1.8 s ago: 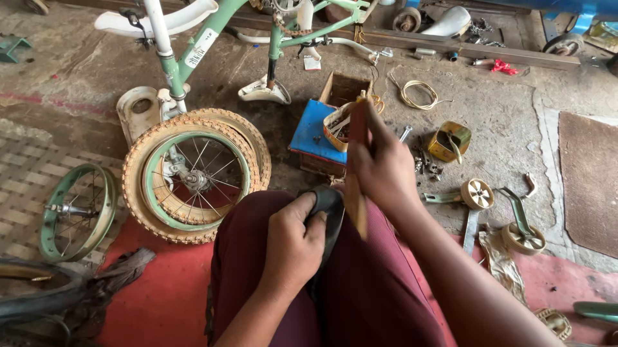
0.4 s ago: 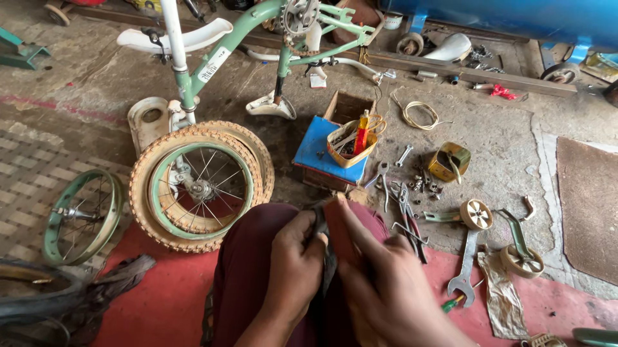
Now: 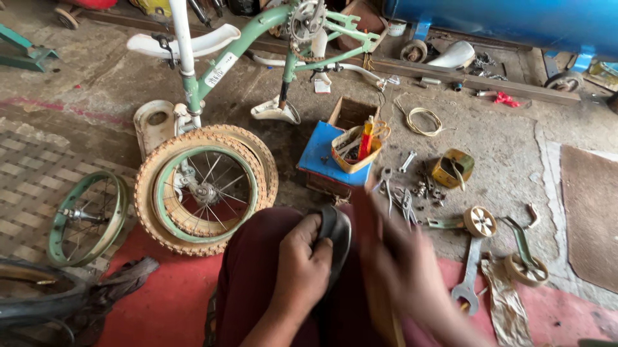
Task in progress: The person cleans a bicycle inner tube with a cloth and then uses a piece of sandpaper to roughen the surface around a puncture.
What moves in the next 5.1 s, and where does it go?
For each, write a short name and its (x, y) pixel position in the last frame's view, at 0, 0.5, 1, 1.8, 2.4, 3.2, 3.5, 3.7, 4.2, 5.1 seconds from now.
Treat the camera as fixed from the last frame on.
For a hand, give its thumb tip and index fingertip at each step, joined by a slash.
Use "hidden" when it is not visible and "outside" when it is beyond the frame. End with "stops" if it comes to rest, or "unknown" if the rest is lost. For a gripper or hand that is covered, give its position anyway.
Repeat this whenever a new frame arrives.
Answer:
black rubber inner tube: (338, 236) (334, 236) (336, 235) (326, 250) (325, 241) (332, 231) (322, 236) (330, 231) (337, 234) (337, 233)
wooden stick with red sandpaper: (374, 265) (366, 268) (368, 267) (348, 264) (341, 230) (379, 231) (345, 250) (354, 192) (364, 207) (361, 178)
left hand: (329, 241)/(338, 227) (329, 239)/(337, 223) (326, 239)/(333, 223) (320, 239)/(332, 222) (323, 234)/(332, 218) (333, 242)/(336, 226) (324, 237)/(333, 220) (323, 237)/(328, 234) (329, 240)/(338, 231) (331, 237)/(335, 231)
right hand: (370, 228)/(373, 183) (362, 235)/(364, 187) (362, 243)/(358, 185) (346, 244)/(343, 190) (342, 202)/(346, 157) (373, 207)/(378, 158) (340, 222)/(337, 174) (352, 179)/(358, 133) (361, 191)/(363, 145) (360, 161)/(370, 120)

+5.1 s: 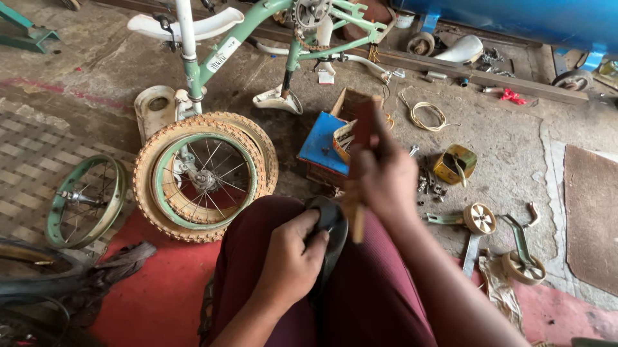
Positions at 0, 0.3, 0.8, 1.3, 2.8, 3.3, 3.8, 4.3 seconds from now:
black rubber inner tube: (334, 227) (335, 227) (326, 234) (326, 238) (316, 227) (327, 236) (328, 232) (319, 237)
wooden stick with red sandpaper: (361, 172) (371, 260) (353, 267) (351, 268) (337, 216) (362, 273) (359, 271) (373, 196)
left hand: (327, 232)/(332, 225) (329, 232)/(332, 229) (325, 232)/(333, 218) (327, 233)/(336, 220) (319, 232)/(324, 225) (326, 233)/(326, 235) (329, 232)/(328, 235) (316, 239)/(323, 219)
right hand: (360, 154)/(373, 111) (372, 238)/(366, 181) (356, 234)/(352, 188) (352, 247)/(352, 192) (338, 186)/(346, 143) (357, 268)/(354, 204) (358, 238)/(351, 186) (370, 174)/(381, 125)

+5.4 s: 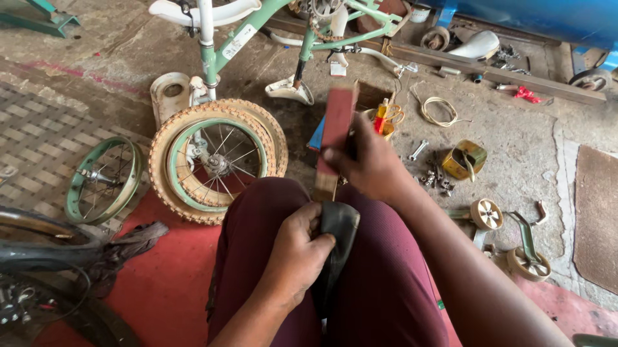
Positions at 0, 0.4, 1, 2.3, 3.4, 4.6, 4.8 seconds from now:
black rubber inner tube: (341, 234) (346, 223) (346, 220) (345, 224) (350, 220) (342, 219) (343, 217)
wooden stick with red sandpaper: (333, 149) (416, 123) (368, 174) (358, 183) (390, 229) (359, 186) (380, 227)
left hand: (331, 239)/(342, 221) (335, 224)/(350, 211) (336, 212)/(346, 201) (338, 212)/(347, 198) (343, 220)/(356, 208) (336, 220)/(348, 202) (334, 220)/(346, 205)
right hand: (330, 149)/(347, 123) (410, 119)/(434, 76) (367, 155)/(383, 108) (357, 155)/(368, 117) (381, 191)/(386, 150) (358, 164)/(367, 130) (370, 186)/(375, 146)

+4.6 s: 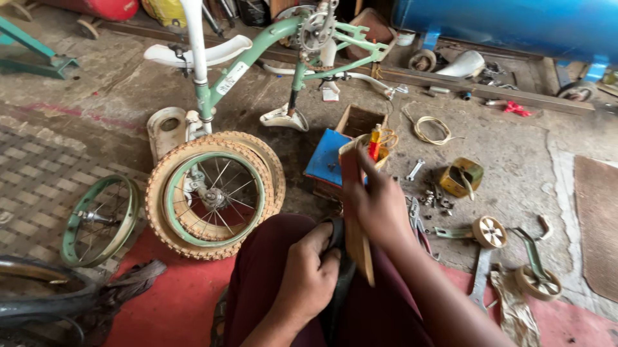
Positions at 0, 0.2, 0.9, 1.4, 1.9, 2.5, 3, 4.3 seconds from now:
black rubber inner tube: (341, 251) (342, 248) (335, 246) (343, 250) (345, 250) (345, 247) (355, 239) (353, 236)
wooden stick with red sandpaper: (355, 214) (379, 259) (351, 231) (390, 274) (401, 227) (379, 288) (382, 296) (392, 279)
left hand: (334, 251)/(345, 232) (333, 252)/(344, 235) (337, 253)/(346, 240) (339, 255)/(348, 242) (338, 249)/(342, 242) (347, 257)/(348, 251) (351, 253)/(352, 246) (352, 249)/(365, 239)
right hand: (354, 192)/(360, 157) (366, 217)/(368, 176) (351, 196)/(359, 162) (378, 259)/(383, 206) (398, 198)/(417, 154) (369, 285)/(374, 223) (376, 280)/(379, 225) (390, 271)/(395, 216)

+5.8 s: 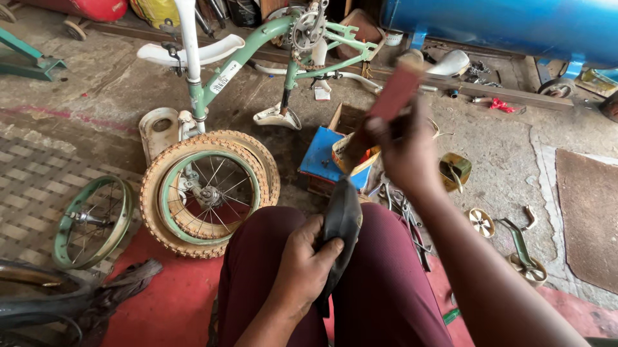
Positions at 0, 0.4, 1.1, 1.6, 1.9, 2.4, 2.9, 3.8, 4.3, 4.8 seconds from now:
black rubber inner tube: (343, 227) (345, 239) (341, 238) (337, 234) (336, 238) (337, 240) (340, 236) (345, 239) stops
wooden stick with red sandpaper: (381, 116) (317, 180) (376, 255) (378, 236) (348, 192) (353, 183) (378, 259) (387, 254) (387, 259) (392, 261)
left hand: (342, 242)/(348, 235) (346, 246)/(348, 232) (337, 235)/(347, 219) (331, 233)/(340, 221) (327, 231)/(335, 218) (328, 238)/(335, 221) (325, 240)/(334, 220) (330, 242)/(343, 222) stops
right hand: (371, 123)/(392, 105) (313, 181)/(318, 160) (368, 238)/(367, 183) (369, 203)/(370, 161) (349, 163)/(360, 131) (352, 162)/(362, 128) (371, 237)/(368, 186) (367, 208)/(365, 170) (371, 219)/(367, 179) (373, 230)/(363, 188)

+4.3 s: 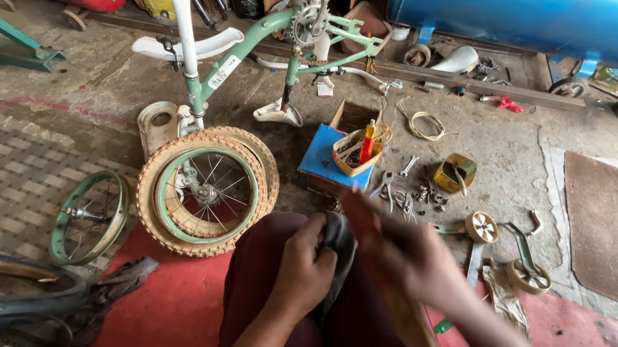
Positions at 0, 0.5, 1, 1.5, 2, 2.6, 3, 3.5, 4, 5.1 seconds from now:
black rubber inner tube: (340, 245) (342, 244) (342, 241) (330, 240) (332, 249) (333, 244) (333, 249) (327, 246) (328, 249) (343, 248)
wooden stick with red sandpaper: (383, 268) (388, 271) (390, 260) (365, 267) (359, 267) (351, 214) (352, 242) (345, 240) (343, 218) (378, 228)
left hand: (327, 249)/(341, 228) (328, 249)/(339, 230) (327, 245)/(339, 227) (324, 247)/(339, 221) (329, 248)/(336, 225) (329, 246)/(338, 222) (329, 245)/(340, 227) (328, 242)/(335, 229) (327, 242)/(336, 229) (334, 248)/(338, 246)
right hand: (368, 226)/(365, 184) (370, 238)/(360, 194) (363, 216)/(353, 182) (345, 219)/(345, 203) (350, 226)/(353, 191) (350, 180)/(360, 149) (349, 204)/(357, 169) (345, 198)/(352, 163) (344, 183)/(354, 149) (376, 196)/(381, 166)

